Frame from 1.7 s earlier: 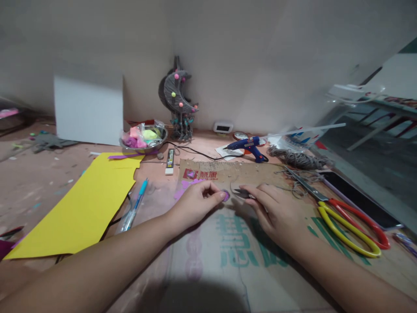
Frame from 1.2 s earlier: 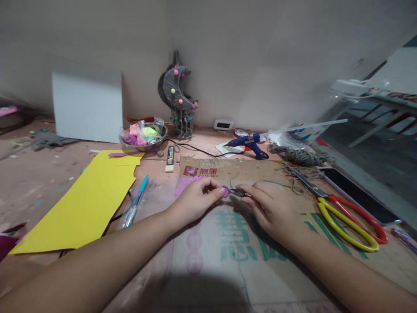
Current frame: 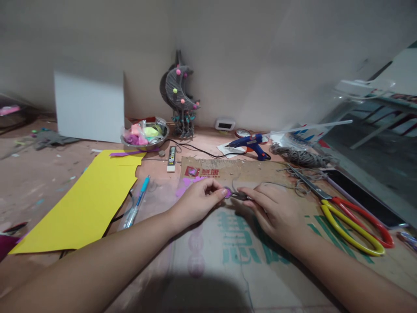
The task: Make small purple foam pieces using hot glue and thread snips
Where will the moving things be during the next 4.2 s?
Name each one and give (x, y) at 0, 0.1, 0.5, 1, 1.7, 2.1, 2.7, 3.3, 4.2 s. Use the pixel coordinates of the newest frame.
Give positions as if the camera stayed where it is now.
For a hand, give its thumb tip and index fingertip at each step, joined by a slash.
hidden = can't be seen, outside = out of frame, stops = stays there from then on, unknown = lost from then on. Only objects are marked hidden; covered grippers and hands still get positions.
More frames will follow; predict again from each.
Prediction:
pink thread snips: (240, 196) (240, 196) (239, 194) (241, 194) (241, 196) (253, 191) (251, 203) (246, 210) (255, 198)
left hand: (228, 190)/(223, 196) (228, 191)/(223, 196) (229, 191)/(224, 196) (228, 191)/(224, 197) (230, 193)/(225, 198) (229, 191)/(224, 195) (232, 200)/(230, 198) (233, 197)/(232, 191) (232, 199)/(232, 198)
right hand: (246, 201)/(239, 191) (245, 202)/(239, 192) (245, 201)/(239, 190) (246, 200)/(240, 189) (245, 200)/(240, 190) (249, 197)/(246, 186) (237, 201)/(233, 201) (244, 205)/(235, 195) (239, 196)/(238, 202)

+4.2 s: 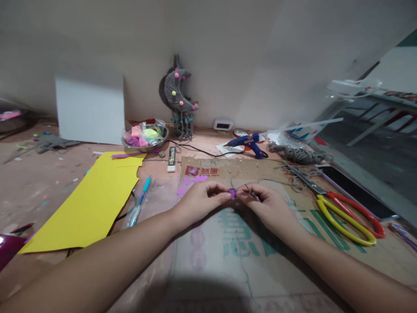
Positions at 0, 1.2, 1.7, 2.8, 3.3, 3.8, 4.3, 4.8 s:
pink thread snips: (253, 194) (245, 185) (241, 191) (242, 185) (242, 183) (242, 183) (226, 208) (231, 209)
puffy purple foam heart: (233, 193) (229, 193) (230, 192) hidden hidden hidden hidden (177, 178)
flat purple foam cutout: hidden hidden hidden (201, 178) (201, 178) (201, 178) (200, 179) (217, 191)
left hand: (231, 195)/(231, 195) (228, 189)/(227, 194) (229, 191)/(228, 192) (180, 171)/(184, 169) (180, 168)/(183, 166) (191, 180)/(192, 181) (198, 172)/(199, 174) (218, 189)/(222, 187)
right hand: (238, 192)/(237, 198) (247, 190)/(240, 183) (245, 197)/(238, 193) (244, 190)/(239, 184) (244, 188)/(239, 182) (244, 187)/(239, 182) (233, 209)/(226, 194) unknown

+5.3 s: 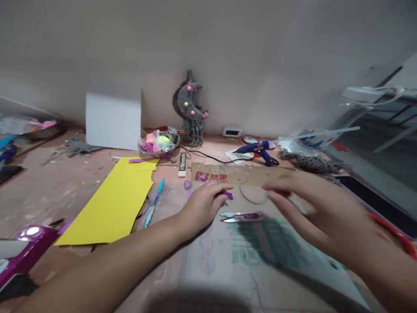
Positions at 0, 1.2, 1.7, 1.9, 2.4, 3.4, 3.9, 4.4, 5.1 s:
flat purple foam cutout: (229, 196) (237, 197) (235, 197) (234, 197) (237, 192) (234, 197) (226, 186) stops
blue hot glue gun: (257, 150) (257, 150) (257, 150) (257, 150) (257, 150) (257, 150) (257, 150) (257, 147) (239, 143)
left hand: (229, 197)/(235, 192) (232, 194)/(232, 197) (229, 192)/(230, 199) (230, 193)/(231, 196) (235, 200)/(238, 196) (232, 196)/(232, 201) (222, 184)/(222, 190) stops
right hand: (264, 200)/(262, 195) (244, 206)/(241, 203) (243, 193)/(242, 197) (240, 196)/(239, 202) (240, 196)/(239, 201) (238, 196)/(238, 202) (276, 161)/(279, 150) (252, 153)/(256, 156) (233, 150)/(236, 150)

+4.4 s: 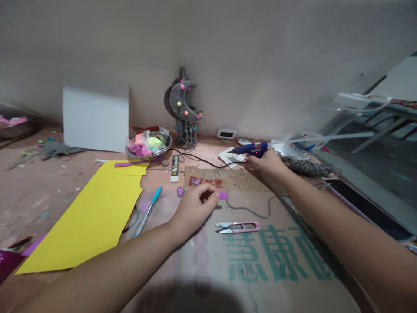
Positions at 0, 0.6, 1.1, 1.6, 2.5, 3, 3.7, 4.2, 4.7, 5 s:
blue hot glue gun: (252, 150) (233, 146) (261, 139) (254, 144) (244, 152) (244, 152) (244, 152) (246, 148) (258, 145) (286, 193)
right hand: (247, 156)/(251, 159) (228, 153)/(231, 152) (249, 147)/(248, 146) unknown

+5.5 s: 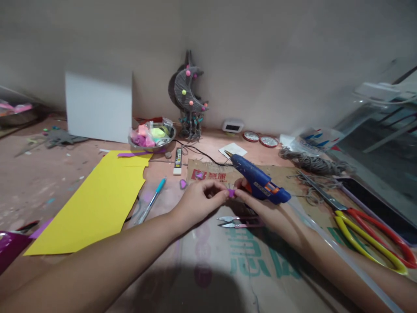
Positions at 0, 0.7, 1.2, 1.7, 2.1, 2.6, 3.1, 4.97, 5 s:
flat purple foam cutout: (231, 193) (223, 184) stops
blue hot glue gun: (259, 181) (270, 201) (267, 204) (265, 204) (262, 203) (262, 203) (262, 202) (255, 146) (255, 146)
left hand: (227, 193)/(227, 196) (218, 184)/(216, 189) stops
right hand: (236, 189)/(236, 189) (263, 214)/(258, 211) (257, 211)/(262, 215) (254, 210)/(260, 215) (252, 209)/(262, 215) (251, 209)/(261, 216) (252, 207)/(262, 216) (253, 155)/(258, 155) (254, 155)/(259, 154)

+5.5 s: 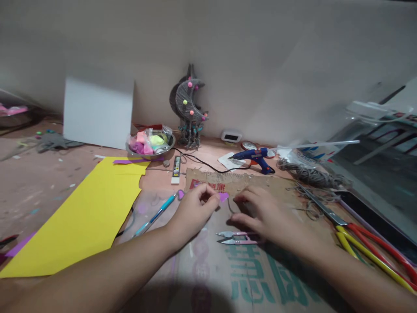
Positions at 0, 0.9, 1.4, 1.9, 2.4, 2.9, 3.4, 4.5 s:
gray yarn strand: (231, 207) (240, 208) (229, 209) (229, 209) (229, 209) (234, 206) (233, 206) (245, 208)
right hand: (234, 213)/(238, 202) (250, 203)/(244, 207) (240, 208)/(234, 208) (237, 210)/(233, 209) (236, 209)/(235, 211) (236, 207)/(234, 202) (237, 206)/(235, 199) (234, 208)/(230, 196)

